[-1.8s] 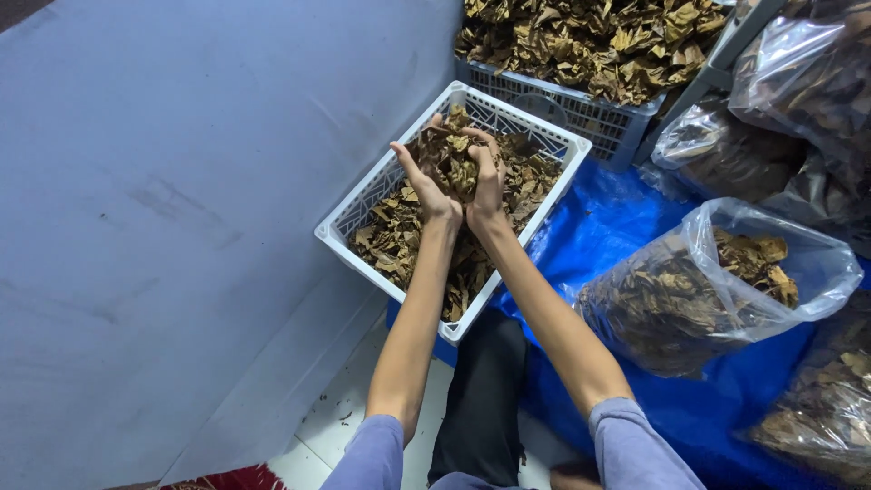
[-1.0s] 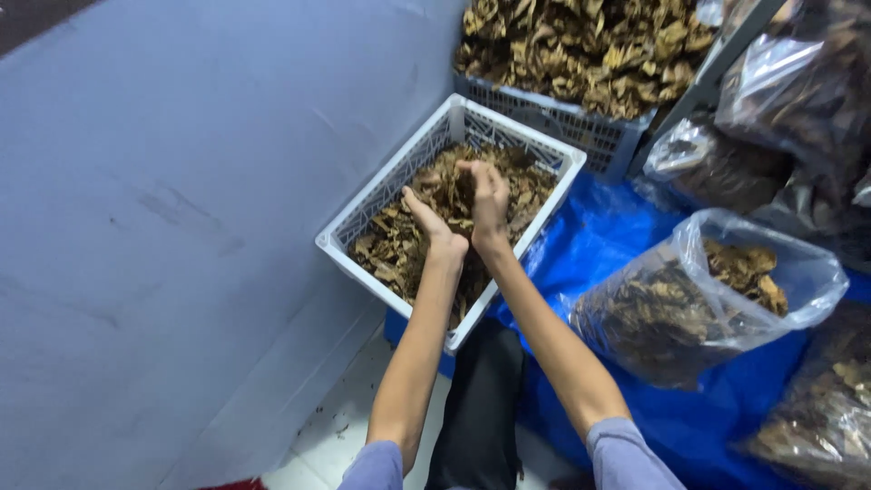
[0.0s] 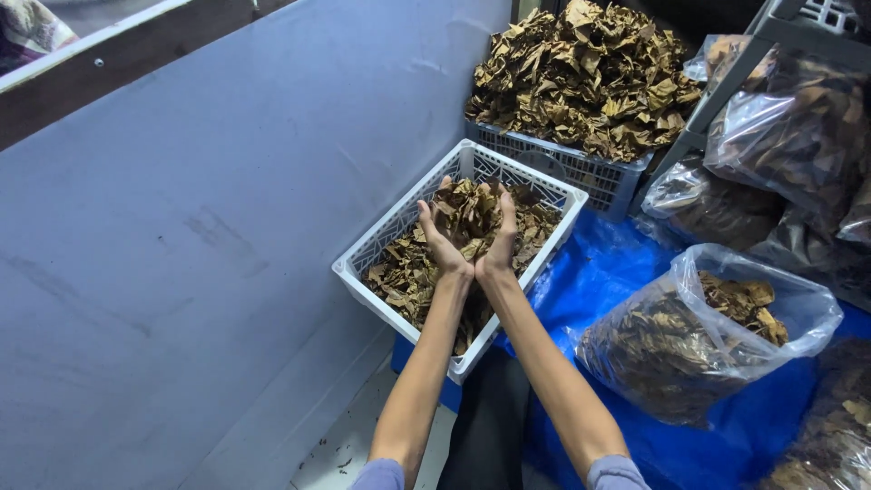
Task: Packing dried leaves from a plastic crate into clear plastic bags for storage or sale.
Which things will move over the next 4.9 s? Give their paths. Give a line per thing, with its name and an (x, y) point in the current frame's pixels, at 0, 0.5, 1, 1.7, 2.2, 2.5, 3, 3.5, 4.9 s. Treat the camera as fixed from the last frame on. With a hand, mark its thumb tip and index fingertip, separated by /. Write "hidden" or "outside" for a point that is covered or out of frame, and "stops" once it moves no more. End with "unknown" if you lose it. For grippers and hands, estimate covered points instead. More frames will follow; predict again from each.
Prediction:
open clear plastic bag of dried leaves: (705, 336) (705, 336) (705, 336) (680, 339) (688, 326) (700, 332) (711, 319) (715, 344) (715, 338)
handful of dried leaves: (468, 218) (507, 224) (733, 225) hidden hidden hidden hidden hidden hidden
left hand: (444, 195)/(462, 196) (499, 197)/(520, 196) (719, 180)/(742, 188) (735, 262)/(699, 256) (671, 250)/(649, 252) (684, 233)/(652, 241) (635, 224)/(635, 217) (675, 249)/(678, 252) (645, 233)/(646, 230)
right hand: (507, 195)/(495, 184) (532, 203)/(528, 202) (779, 210)/(779, 213) (745, 264)/(750, 254) (778, 290)/(794, 300) (820, 278)/(800, 304) (866, 311)/(862, 300) (833, 336)/(862, 312) (855, 363)/(845, 358)

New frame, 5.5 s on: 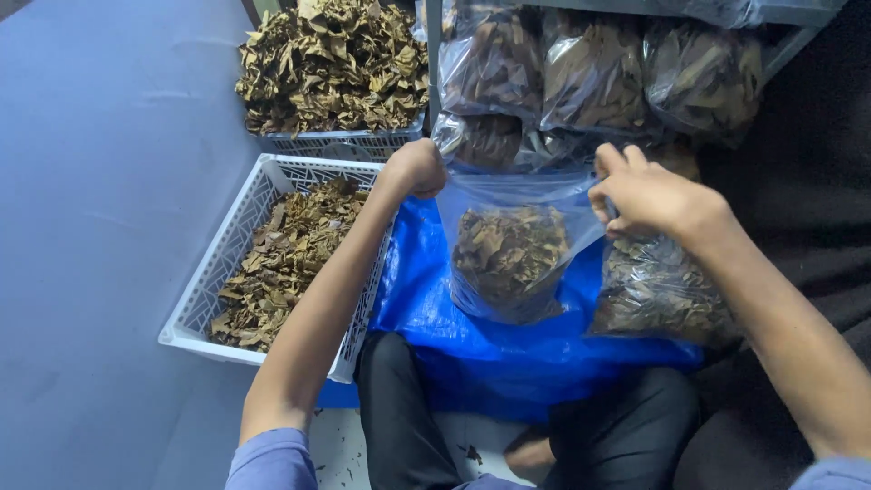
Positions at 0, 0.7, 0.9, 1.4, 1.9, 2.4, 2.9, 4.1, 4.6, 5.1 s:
left hand: (430, 183)/(429, 187) (439, 171)/(440, 174) (433, 160)/(428, 150) (420, 161)/(417, 164) (427, 167)/(428, 172) (426, 166)/(425, 165) (426, 160)/(424, 157) (425, 174)/(422, 182) (425, 182)/(422, 185) (430, 186)/(427, 193)
right hand: (617, 239)/(618, 223) (633, 209)/(630, 209) (618, 209)/(614, 195) (619, 209)/(590, 201) (620, 193)/(609, 187) (597, 196)/(614, 192) (606, 205)/(616, 206) (648, 181)/(628, 154) (615, 209)/(633, 203) (649, 188)/(623, 196)

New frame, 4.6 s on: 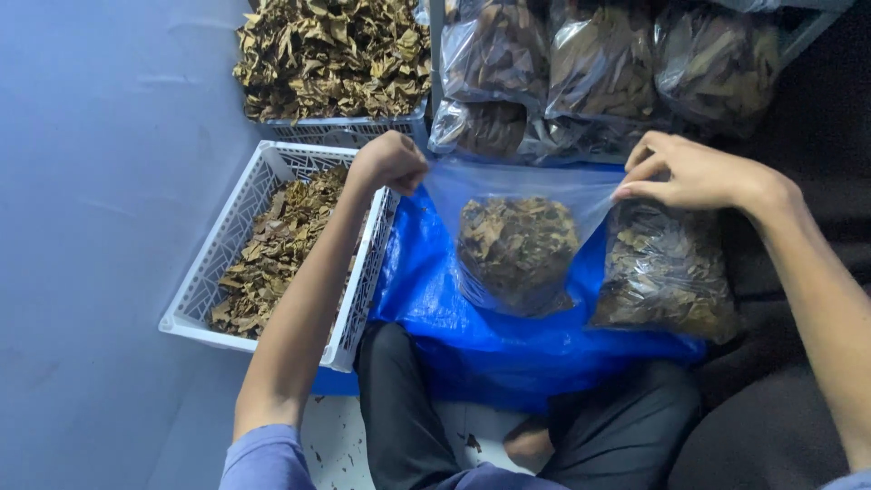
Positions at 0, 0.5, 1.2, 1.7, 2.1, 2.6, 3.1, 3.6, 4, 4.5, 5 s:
left hand: (422, 174)/(420, 176) (427, 178)/(424, 185) (452, 177)/(450, 177) (453, 178)/(449, 179) (463, 176)/(457, 178) (468, 173)/(462, 174) (464, 167)/(459, 169) (469, 168)/(463, 168) (463, 165)/(457, 164) (457, 161)/(451, 154) (453, 164)/(449, 166)
right hand: (615, 201)/(634, 194) (649, 179)/(623, 187) (492, 229)/(482, 214) (504, 237)/(495, 215) (506, 238)/(502, 217) (516, 254)/(523, 234) (528, 244)/(528, 224) (512, 243)/(517, 218) (517, 254)/(505, 228) (530, 236)/(533, 226) (589, 206)/(596, 206)

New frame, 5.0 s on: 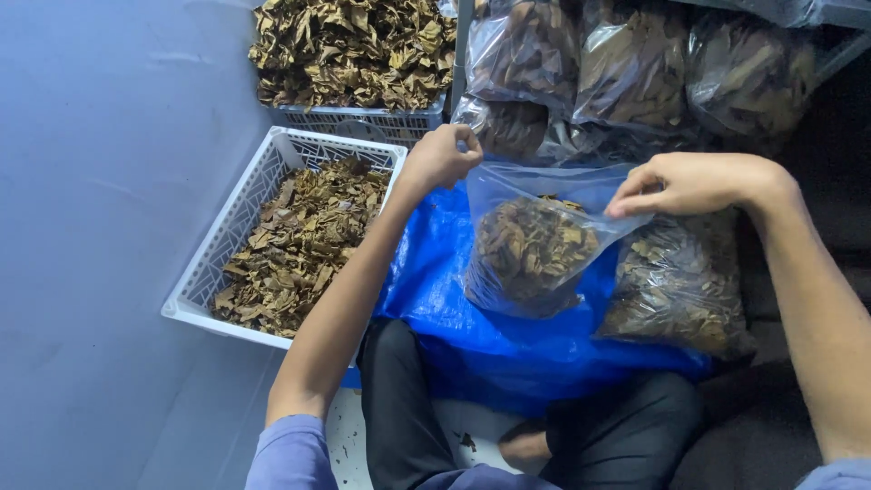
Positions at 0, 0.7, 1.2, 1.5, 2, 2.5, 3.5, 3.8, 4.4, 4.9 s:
handful of dried leaves: hidden hidden hidden hidden hidden hidden hidden hidden (313, 248) (322, 231)
left hand: (477, 163)/(473, 164) (483, 163)/(480, 172) (499, 166)/(497, 165) (488, 169)/(488, 174) (494, 138)/(497, 142) (515, 157)/(502, 150) (400, 221)/(415, 209) (303, 327)/(306, 308) (281, 241)/(280, 229) (307, 224)/(304, 218)
right hand: (616, 216)/(621, 216) (604, 262)/(577, 176) (612, 251)/(589, 174) (614, 260)/(593, 184) (604, 235)/(596, 175) (585, 197)/(578, 163) (562, 262)/(542, 210) (402, 374)/(391, 359) (318, 225)/(342, 209) (312, 216)/(323, 216)

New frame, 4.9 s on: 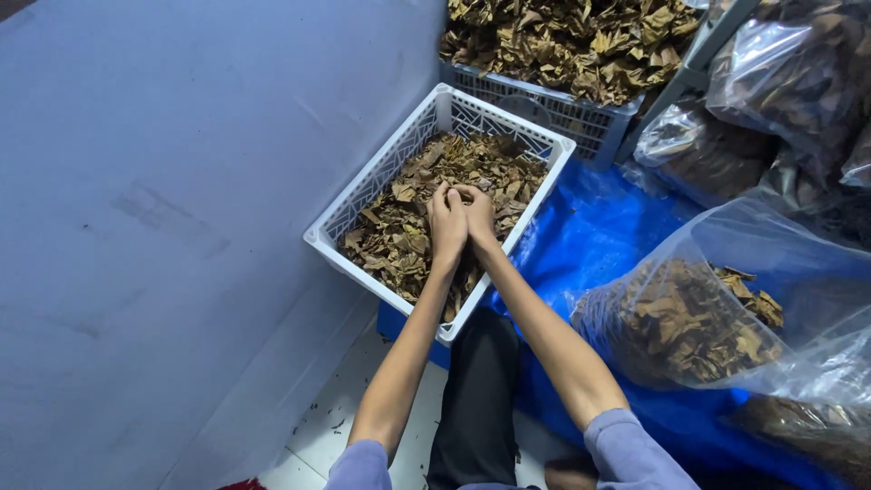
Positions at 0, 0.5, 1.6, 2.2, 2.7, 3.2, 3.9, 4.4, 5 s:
handful of dried leaves: (461, 201) (443, 201) (409, 212) (445, 199) (432, 201) (585, 199) (782, 277) (776, 299) hidden
left hand: (455, 192)/(449, 183) (429, 187)/(422, 195) (415, 189)/(415, 192) (440, 186)/(443, 192) (456, 185)/(462, 194) (566, 212)/(569, 225) (846, 228)/(808, 250) (853, 245)/(768, 235) (825, 251)/(802, 227)
right hand: (455, 182)/(463, 184) (453, 179)/(441, 188) (393, 203)/(408, 174) (436, 183)/(445, 168) (438, 189)/(446, 173) (582, 193)/(611, 180) (828, 237)/(794, 243) (866, 254)/(819, 259) (791, 292)/(769, 282)

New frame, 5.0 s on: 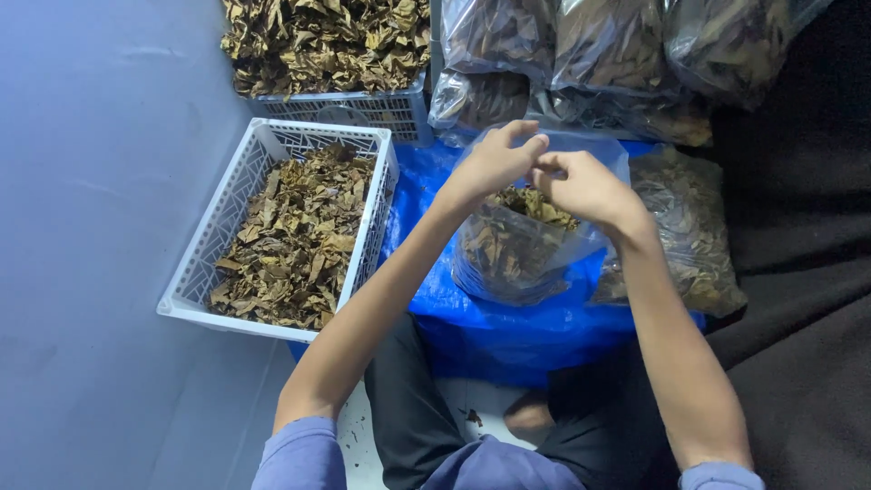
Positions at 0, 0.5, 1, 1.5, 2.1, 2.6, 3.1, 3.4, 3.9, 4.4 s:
left hand: (541, 140)/(536, 129) (321, 213)/(328, 187) (238, 270)/(232, 262) (206, 242)/(211, 250) (228, 196)/(245, 203) (249, 202)/(253, 204) (239, 191)/(252, 204) (230, 170)/(254, 183) (307, 201)/(304, 195) (319, 204)/(314, 198)
right hand: (533, 179)/(527, 178) (465, 186)/(462, 159) (297, 244)/(306, 221) (225, 214)/(246, 184) (260, 171)/(276, 166) (251, 191)/(267, 163) (274, 209)/(285, 205) (243, 184)/(263, 194) (296, 171)/(299, 164) (275, 171)/(280, 166)

